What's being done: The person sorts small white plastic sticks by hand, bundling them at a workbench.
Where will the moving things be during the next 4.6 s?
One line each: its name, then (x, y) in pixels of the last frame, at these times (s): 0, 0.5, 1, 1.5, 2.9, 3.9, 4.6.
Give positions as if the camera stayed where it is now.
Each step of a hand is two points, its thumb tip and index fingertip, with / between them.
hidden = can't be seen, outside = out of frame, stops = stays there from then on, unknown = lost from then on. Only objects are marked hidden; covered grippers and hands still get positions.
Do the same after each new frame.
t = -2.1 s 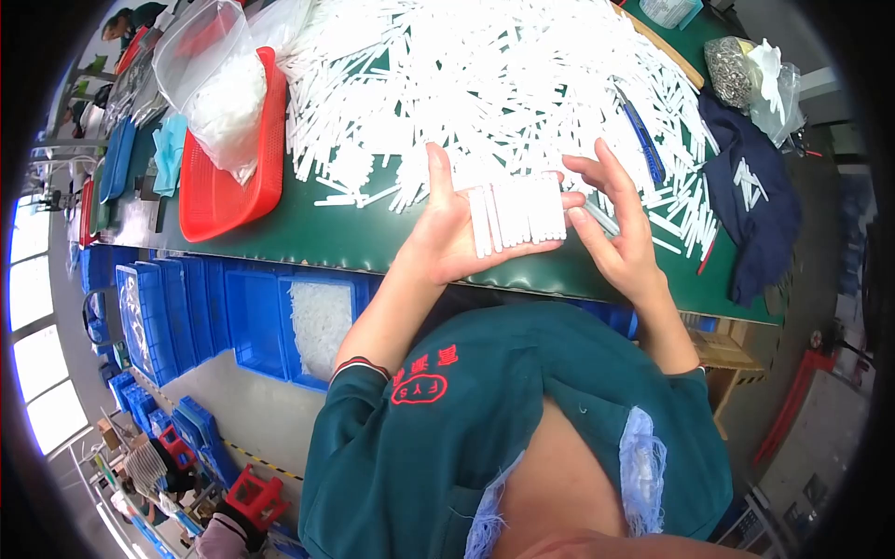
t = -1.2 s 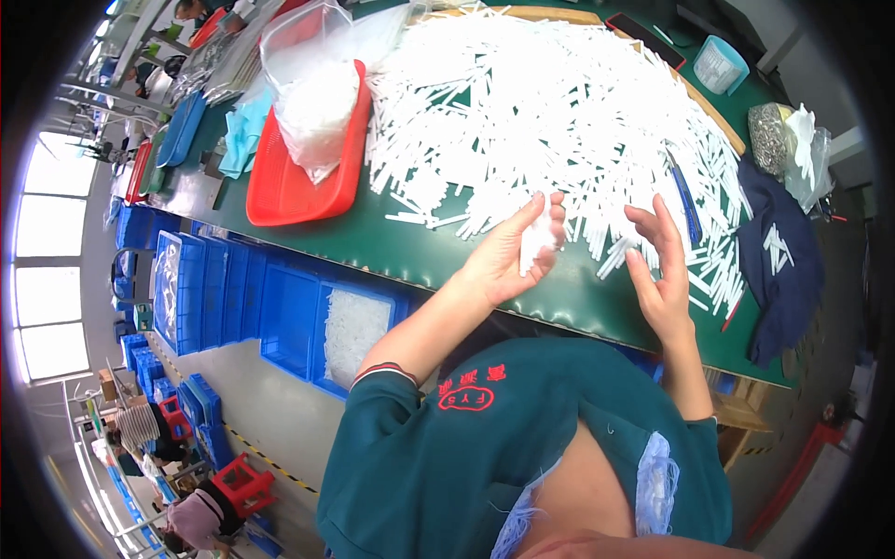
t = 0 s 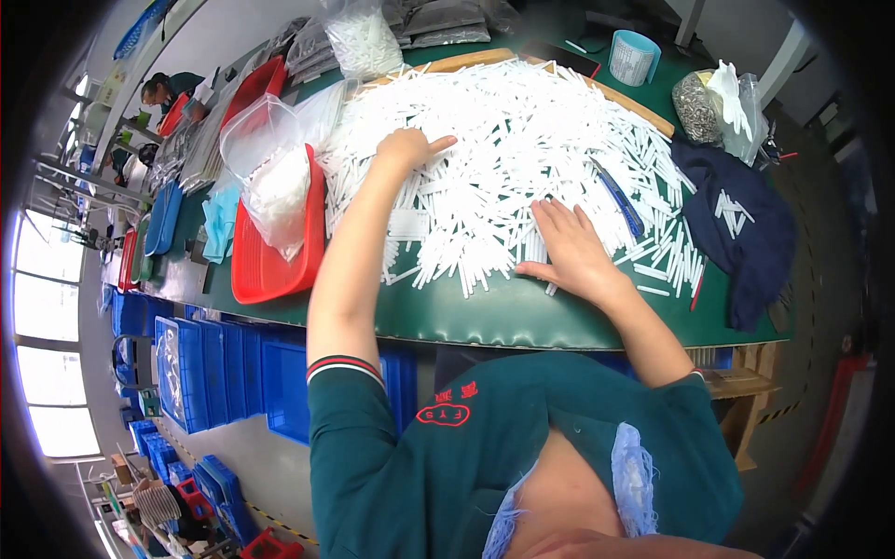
bunch of white plastic sticks: hidden hidden (473, 131) (505, 171) (508, 196) (498, 222) (510, 267)
left hand: (459, 147)/(414, 159) (516, 150)/(479, 123) (483, 110)/(467, 109) (522, 144)/(523, 152) (534, 162)/(536, 159) (491, 205)/(504, 195) (422, 227)/(522, 223)
right hand: (522, 270)/(538, 203) (517, 254)/(537, 198) (518, 234)/(537, 180) (494, 190)/(509, 117) (500, 216)/(486, 138) (527, 270)/(511, 196) (527, 310)/(523, 218)

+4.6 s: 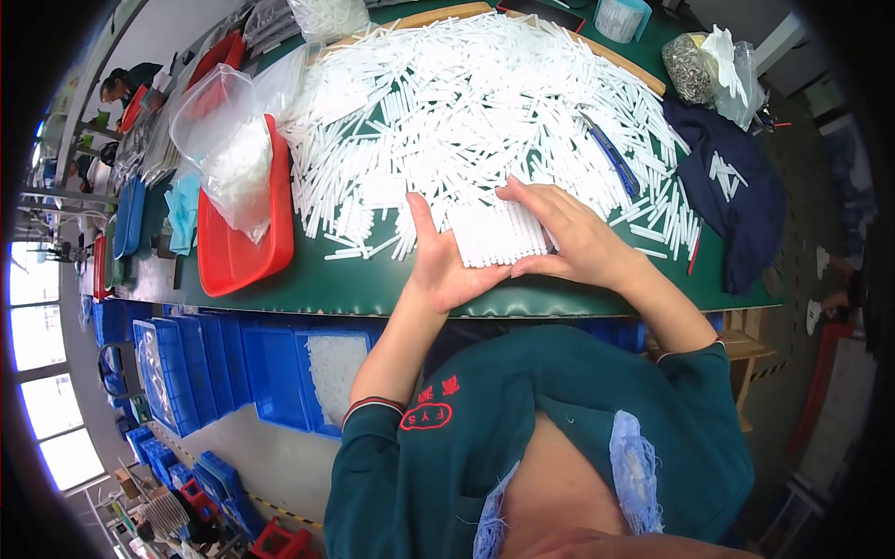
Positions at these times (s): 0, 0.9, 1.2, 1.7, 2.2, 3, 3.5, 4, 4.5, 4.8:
bunch of white plastic sticks: (498, 233) (485, 257) (491, 261) (503, 271) (502, 276) (487, 270) (497, 278) (511, 287) (507, 277) (503, 271)
single white plastic stick: hidden hidden hidden hidden hidden hidden hidden (518, 284) (579, 221) (722, 170)
left hand: (397, 195)/(508, 184) (403, 211)/(523, 206) (400, 223)/(511, 203) (405, 226)/(514, 212) (423, 224)/(525, 219) (390, 223)/(504, 215) (397, 226)/(521, 232) (421, 229)/(532, 251) (415, 221)/(538, 240) (408, 219)/(534, 236)
right hand: (519, 279)/(512, 179) (516, 320)/(473, 248) (523, 319)/(489, 231) (529, 317)/(523, 201) (509, 313)/(485, 238) (543, 322)/(522, 285) (541, 300)/(538, 229) (525, 267)/(524, 252) (600, 196)/(588, 197) (722, 139)/(724, 135)

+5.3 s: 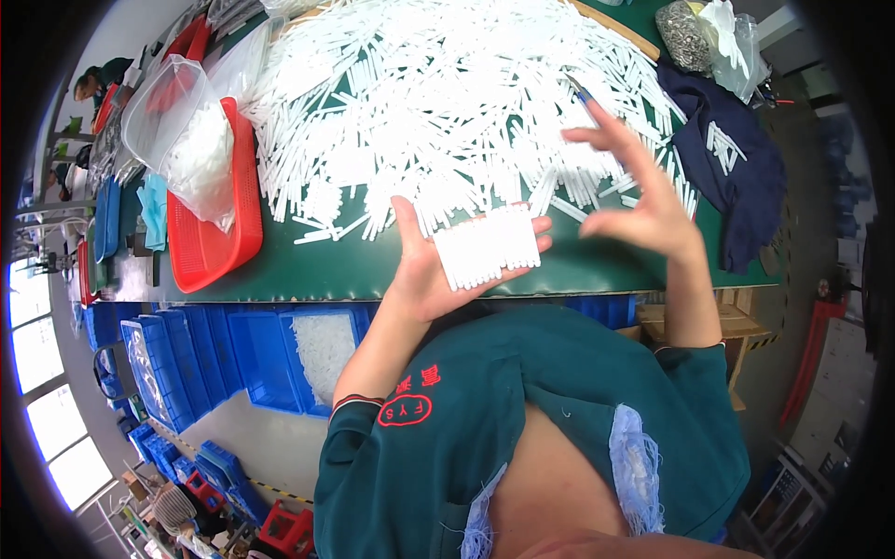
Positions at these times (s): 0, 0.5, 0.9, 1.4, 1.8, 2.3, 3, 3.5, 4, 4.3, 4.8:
left hand: (383, 191)/(520, 205) (389, 197)/(505, 184) (381, 193)/(527, 204) (376, 193)/(529, 204) (376, 194)/(522, 203) (368, 192)/(515, 189) (369, 192)/(514, 193) (371, 191)/(513, 185) stops
right hand: (579, 225)/(588, 106) (513, 290)/(495, 185) (564, 209)/(593, 131) (601, 165)/(623, 124) unknown

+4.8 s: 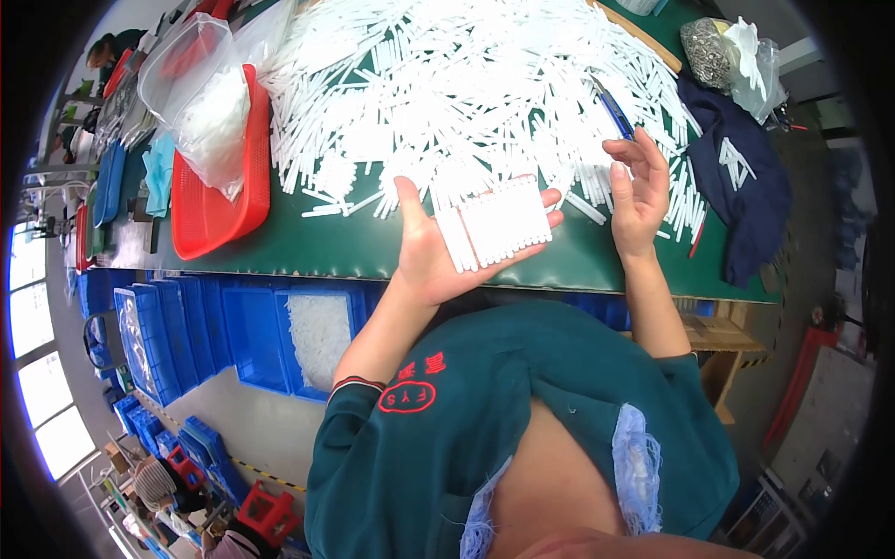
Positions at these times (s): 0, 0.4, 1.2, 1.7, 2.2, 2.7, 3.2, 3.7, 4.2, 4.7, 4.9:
bunch of white plastic sticks: (496, 224) (497, 224) (498, 220) (227, 47) hidden hidden hidden hidden hidden hidden hidden
bunch of white plastic sticks: hidden hidden hidden hidden hidden hidden hidden (445, 81) (490, 100) (490, 90) (481, 98)
right hand: (612, 168)/(635, 129) (614, 166)/(636, 129) (613, 165)/(635, 128) (614, 165)/(634, 128) (609, 166)/(627, 129) (543, 204)/(559, 137) (501, 194)/(512, 133) (478, 106)/(502, 49) (490, 41)/(474, 44) (482, 111)/(493, 17) (481, 115)/(473, 27)

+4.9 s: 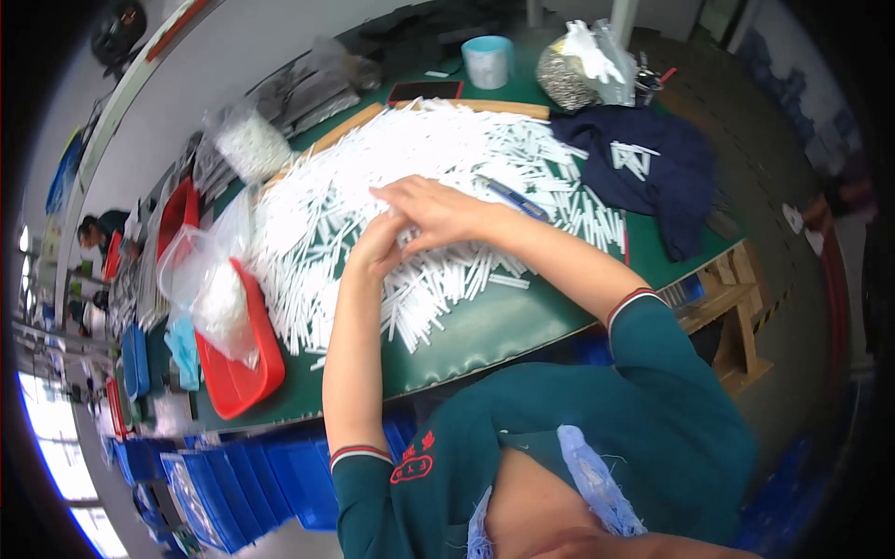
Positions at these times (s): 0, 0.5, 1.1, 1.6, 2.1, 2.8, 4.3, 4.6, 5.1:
bunch of white plastic sticks: (406, 236) (382, 248) (358, 261) (392, 246) (402, 261) (411, 270) (422, 317) (427, 325) (431, 333)
left hand: (411, 208)/(419, 202) (383, 207)/(388, 207) (345, 235)/(352, 227) (368, 227)/(386, 216) (384, 239)/(401, 230) (395, 245)/(419, 235) (338, 310)/(423, 274) (346, 313)/(430, 272) (351, 316)/(431, 274)
right hand: (409, 250)/(373, 187) (382, 244)/(359, 183) (393, 205)/(397, 201) (377, 226)/(383, 217) (412, 284)/(361, 219) (413, 293)/(369, 242) (439, 313)/(407, 275) (419, 324)/(379, 296) (423, 337)/(379, 298)

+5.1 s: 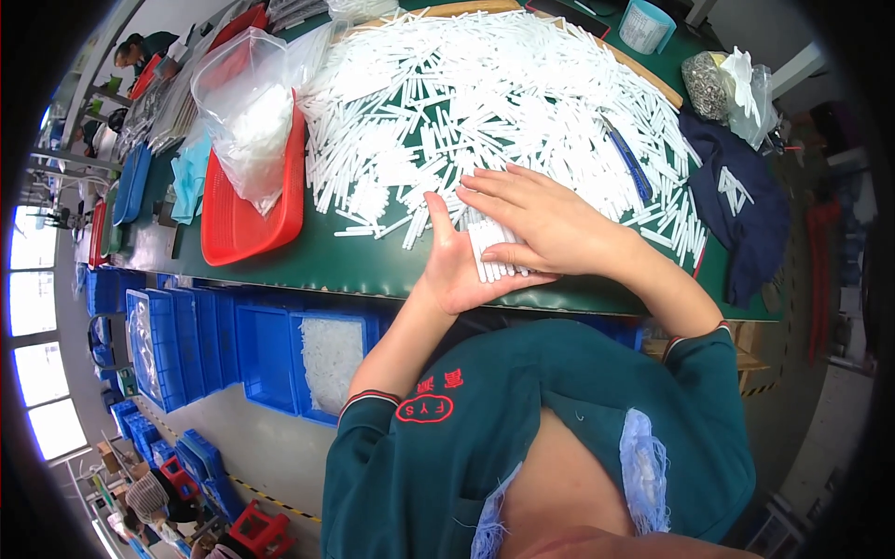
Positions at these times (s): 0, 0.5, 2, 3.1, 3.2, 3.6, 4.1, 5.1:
bunch of white plastic sticks: (501, 247) (499, 262) (475, 265) (494, 262) (492, 262) (487, 263) (505, 266) (506, 276)
left hand: (415, 191)/(521, 186) (407, 211)/(525, 204) (401, 210)/(485, 206) (415, 202)/(520, 203) (411, 204)/(519, 199) (412, 196)/(513, 195) (409, 208)/(525, 209) (414, 214)/(538, 220)
right hand: (492, 249)/(464, 185) (499, 271)/(472, 188) (499, 304)/(484, 217) (497, 309)/(478, 226) (500, 310)/(480, 224) (523, 321)/(486, 277) (530, 312)/(523, 209) (529, 310)/(534, 191)

